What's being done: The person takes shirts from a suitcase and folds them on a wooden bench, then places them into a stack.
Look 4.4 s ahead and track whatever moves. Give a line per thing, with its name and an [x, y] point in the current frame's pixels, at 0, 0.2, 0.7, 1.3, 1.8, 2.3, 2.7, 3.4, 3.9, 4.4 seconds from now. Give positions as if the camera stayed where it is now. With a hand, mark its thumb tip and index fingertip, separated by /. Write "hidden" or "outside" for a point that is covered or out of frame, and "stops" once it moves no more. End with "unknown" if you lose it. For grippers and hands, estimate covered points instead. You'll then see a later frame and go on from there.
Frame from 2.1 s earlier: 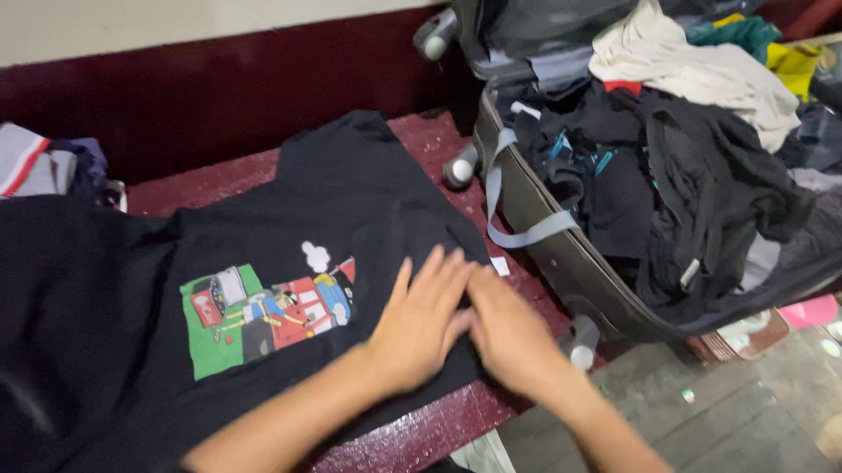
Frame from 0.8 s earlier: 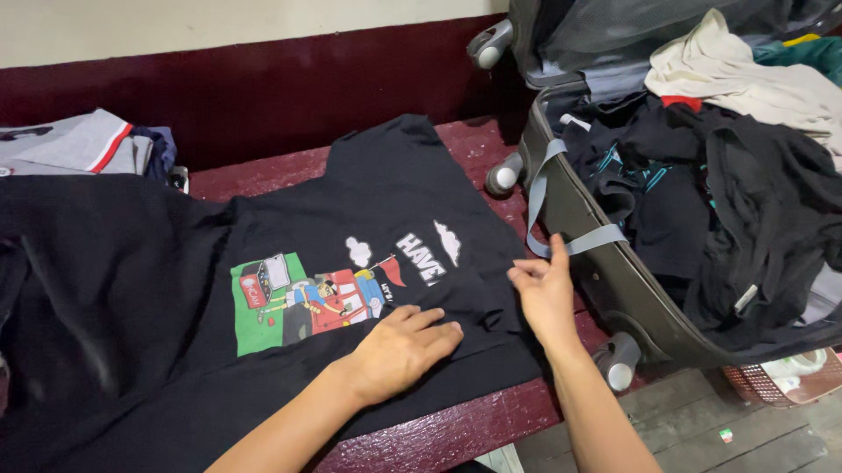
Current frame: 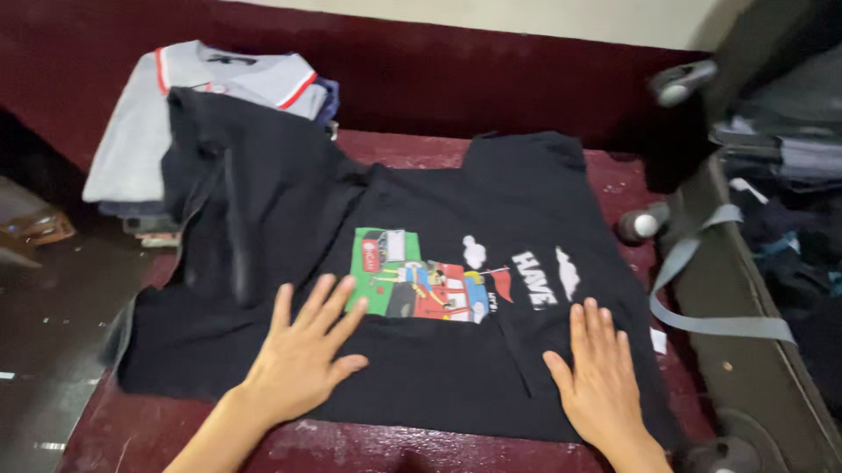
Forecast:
black graphic T-shirt: [388, 282] [374, 290] [381, 304] [385, 310] [380, 314] [383, 309] [383, 304] [372, 311] [376, 305] [356, 312]
left hand: [371, 364]/[369, 300] [347, 382]/[340, 319] [347, 418]/[346, 353] [277, 416]/[278, 361] [323, 448]/[314, 390] [121, 432]/[96, 435] [86, 418]/[94, 408] [119, 359]/[109, 330] [150, 327]/[133, 340] [189, 377]/[187, 338]
right hand: [549, 356]/[580, 307] [550, 365]/[578, 316] [494, 387]/[506, 327] [439, 416]/[436, 357] [401, 440]/[388, 378] [394, 438]/[382, 376] [251, 469]/[205, 419] outside/[209, 425] outside/[172, 434] outside/[171, 410]

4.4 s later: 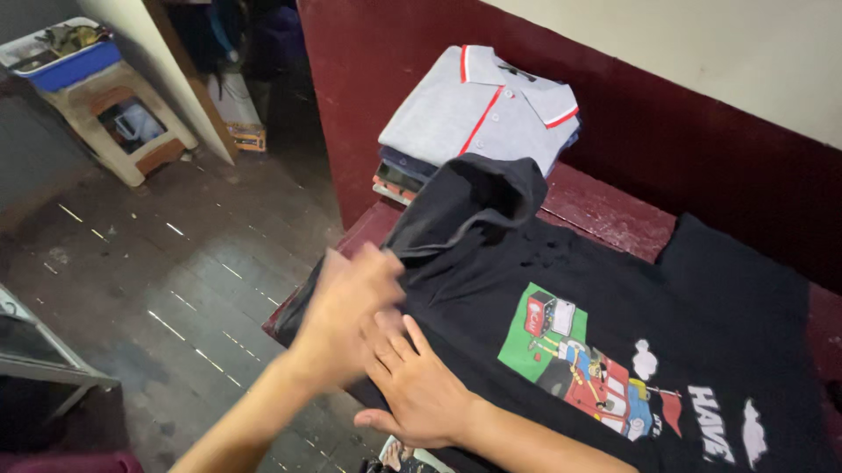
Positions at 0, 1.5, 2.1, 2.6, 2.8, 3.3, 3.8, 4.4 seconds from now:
black graphic T-shirt: [542, 339] [553, 355] [533, 350] [528, 340] [528, 336] [564, 327] [595, 345] [628, 358]
left hand: [382, 322]/[395, 290] [516, 383]/[521, 328] [645, 332]/[644, 290] [663, 322]/[661, 285] [709, 378]/[719, 337] [773, 402]/[794, 369] [756, 351]/[774, 319] [738, 257]/[739, 244]
right hand: [361, 417]/[358, 340] outside/[627, 433] [656, 392]/[701, 360] [655, 390]/[717, 368] [653, 398]/[715, 371] [724, 435]/[786, 417] [724, 433]/[782, 416] outside/[828, 452]

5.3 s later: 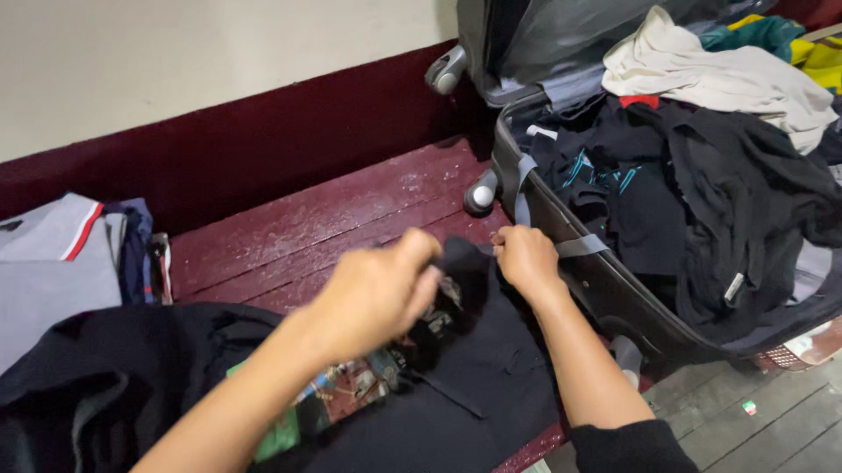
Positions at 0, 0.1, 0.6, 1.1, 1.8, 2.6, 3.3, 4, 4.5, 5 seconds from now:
black graphic T-shirt: [296, 401] [289, 406] [291, 425] [285, 434] [299, 423] [270, 450] [275, 443] [290, 454] [308, 436] [299, 440]
left hand: [436, 274]/[427, 252] [456, 326]/[447, 305] [503, 414]/[495, 406] [508, 438]/[495, 415] [183, 331]/[192, 312] [71, 379]/[81, 361] outside outside [99, 443]/[99, 418] outside
right hand: [496, 247]/[497, 241] [497, 246]/[496, 241] [501, 246]/[494, 241] [472, 269]/[470, 252] [456, 356]/[438, 309] [365, 402]/[363, 365] [365, 396]/[341, 348] [362, 415]/[338, 384] outside/[223, 441] [256, 463]/[232, 405]

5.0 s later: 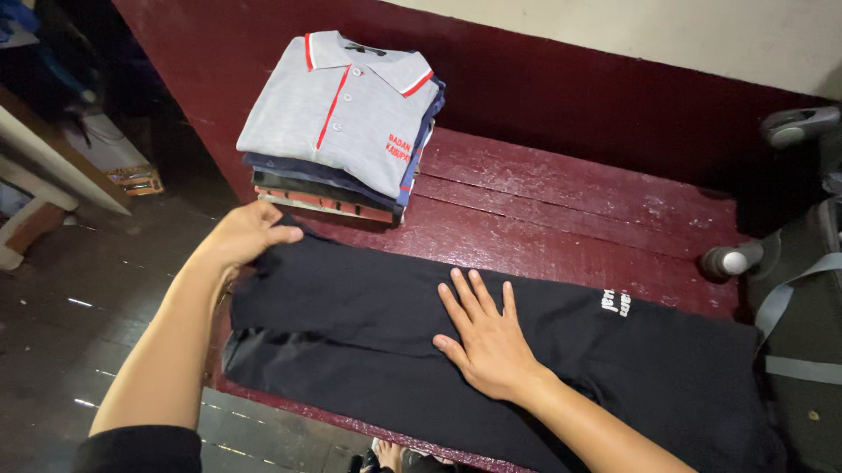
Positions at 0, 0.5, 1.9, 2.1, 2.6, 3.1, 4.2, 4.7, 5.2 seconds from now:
left hand: [298, 234]/[289, 229] [383, 295]/[375, 274] [302, 266]/[282, 256] [299, 242]/[275, 235] [329, 276]/[307, 205] [329, 240]/[328, 202] [313, 228]/[308, 210] [293, 263]/[270, 203] [256, 209]/[276, 214]
right hand: [437, 339]/[444, 285] [432, 351]/[435, 292] [416, 224]/[393, 217] [432, 221]/[404, 212] [434, 209]/[410, 199] [409, 209]/[389, 192] [344, 208]/[335, 196] [329, 210]/[329, 207] [279, 283]/[281, 243]

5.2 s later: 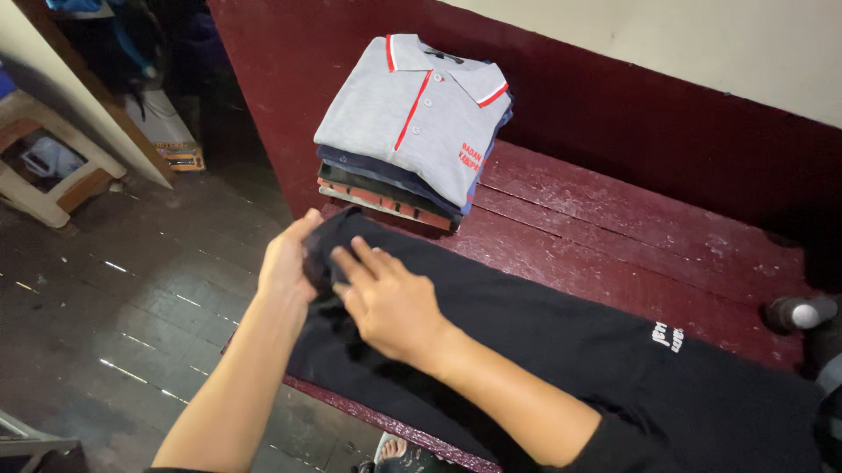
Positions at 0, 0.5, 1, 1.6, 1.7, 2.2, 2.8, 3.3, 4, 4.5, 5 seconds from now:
black graphic T-shirt: [520, 365] [517, 364] [516, 369] [519, 374] [503, 370] [489, 362] [486, 360] [475, 358] [498, 367] stops
left hand: [313, 211]/[331, 217] [332, 236]/[312, 214] [343, 243]/[320, 222] [454, 331]/[451, 286] [436, 323]/[432, 275] [411, 310]/[405, 264] [409, 311]/[408, 261] [485, 315]/[494, 273] [594, 454]/[631, 441] outside/[614, 462] [625, 372]/[617, 369]
right hand: [342, 289]/[345, 249] [420, 365]/[419, 310] [443, 392]/[440, 360] [469, 419]/[475, 350] [472, 430]/[472, 360] [577, 382]/[574, 368] [638, 419]/[645, 375] [671, 376]/[689, 337] outside outside [797, 451]/[765, 426]

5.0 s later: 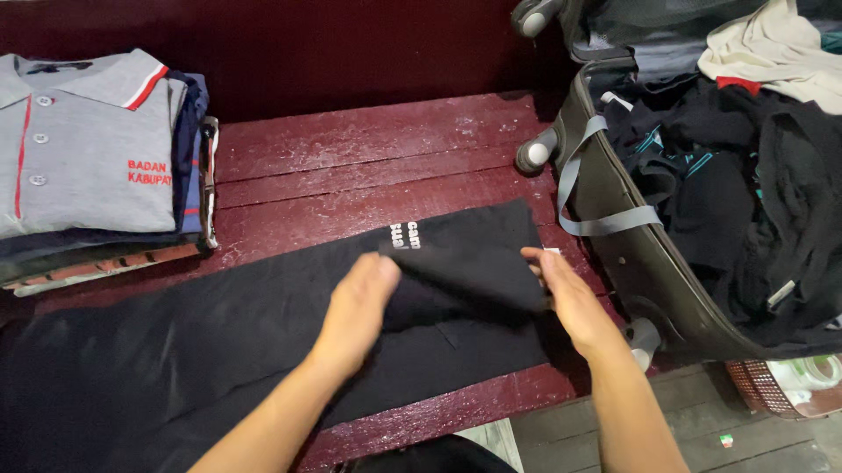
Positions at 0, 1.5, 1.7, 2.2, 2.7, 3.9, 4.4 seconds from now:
black graphic T-shirt: [289, 344] [293, 350] [293, 354] [298, 350] [291, 343] [311, 339] [317, 332]
left hand: [399, 285]/[403, 283] [390, 340]/[364, 277] [275, 331]/[247, 292] [220, 371]/[201, 324] [224, 393]/[220, 374] [38, 290]/[29, 284] [62, 292]/[47, 300]
right hand: [541, 270]/[523, 261] [472, 275]/[481, 233] [475, 272]/[491, 230] [446, 289]/[451, 240] [389, 344]/[375, 330] [344, 322]/[333, 263] [278, 342]/[270, 285]

